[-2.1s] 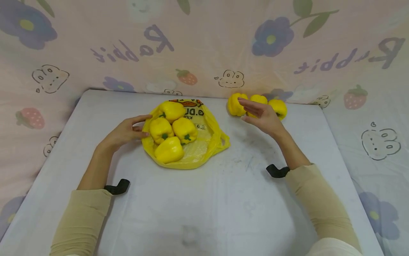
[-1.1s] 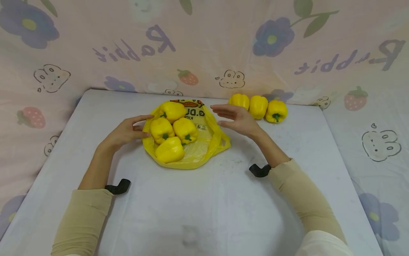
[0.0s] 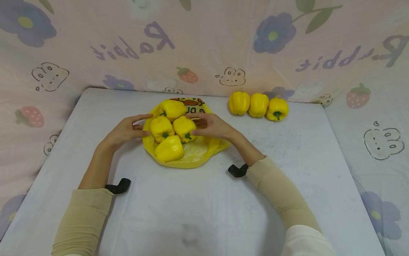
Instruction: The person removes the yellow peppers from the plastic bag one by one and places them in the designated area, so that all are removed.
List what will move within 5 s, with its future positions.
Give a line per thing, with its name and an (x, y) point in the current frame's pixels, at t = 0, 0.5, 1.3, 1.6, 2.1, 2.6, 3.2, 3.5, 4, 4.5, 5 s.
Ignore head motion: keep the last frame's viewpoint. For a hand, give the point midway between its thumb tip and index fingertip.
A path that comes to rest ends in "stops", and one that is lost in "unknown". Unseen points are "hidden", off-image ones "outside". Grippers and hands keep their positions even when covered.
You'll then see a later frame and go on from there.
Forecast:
yellow bell pepper: (185, 129) (185, 129) (187, 128) (190, 125) (199, 121) (211, 117) (225, 117) (230, 120) (238, 123) (242, 125) (242, 125)
right hand: (189, 124) (183, 123) (184, 123) (187, 121) (197, 117) (211, 113) (225, 115) (230, 116) (238, 118) (244, 119) (244, 118)

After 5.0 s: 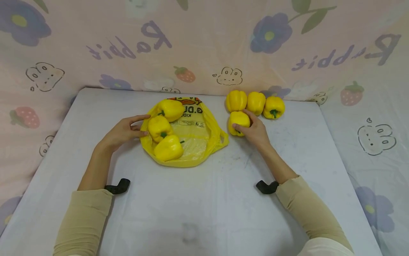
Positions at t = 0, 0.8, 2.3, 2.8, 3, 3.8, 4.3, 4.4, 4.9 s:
right hand: (241, 117) (240, 114) (203, 104) (191, 104) (186, 104) (176, 105) stops

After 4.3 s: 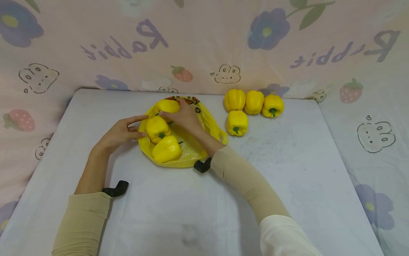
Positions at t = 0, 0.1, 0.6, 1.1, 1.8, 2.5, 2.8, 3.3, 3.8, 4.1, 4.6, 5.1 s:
yellow bell pepper: (167, 110) (167, 110) (170, 108) (177, 108) (187, 106) (204, 104) (213, 104) (225, 104) (239, 104) (251, 106) (261, 113) (263, 121)
right hand: (171, 105) (171, 105) (173, 103) (179, 103) (190, 100) (208, 99) (217, 100) (230, 100) (247, 102) (256, 102) (268, 107) (271, 116)

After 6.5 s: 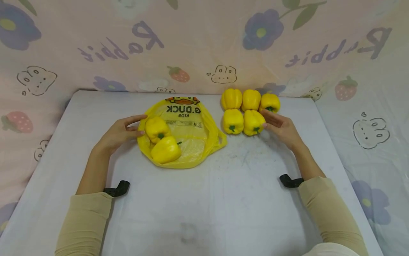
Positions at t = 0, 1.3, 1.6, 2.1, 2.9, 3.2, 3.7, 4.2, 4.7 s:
yellow bell pepper: (157, 129) (157, 129) (157, 129) (157, 129) (157, 129) (157, 129) (159, 128) (159, 128) (164, 118)
right hand: (266, 117) (239, 109) (224, 113) (204, 114) (175, 120) (168, 120) (160, 121) (160, 123) (166, 111)

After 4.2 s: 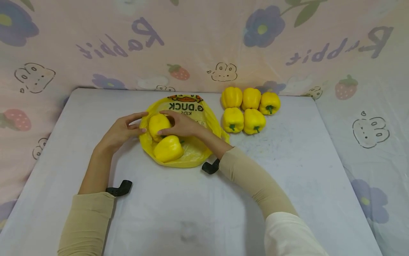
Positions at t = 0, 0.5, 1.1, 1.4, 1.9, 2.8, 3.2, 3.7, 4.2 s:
yellow bell pepper: (159, 127) (165, 116) (178, 107) (188, 105) (204, 101) (237, 98) (252, 100) (268, 105) (278, 112)
right hand: (160, 121) (166, 110) (179, 101) (189, 97) (206, 94) (242, 91) (257, 93) (275, 99) (286, 104)

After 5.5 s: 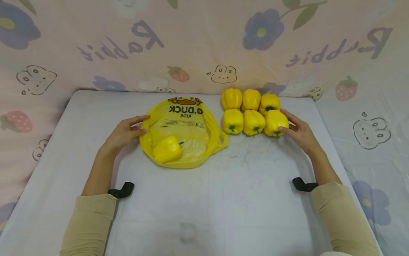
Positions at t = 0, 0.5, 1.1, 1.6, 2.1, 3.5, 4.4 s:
right hand: (283, 118) (281, 120) (285, 117) (280, 112) (259, 117) (187, 136) (164, 149)

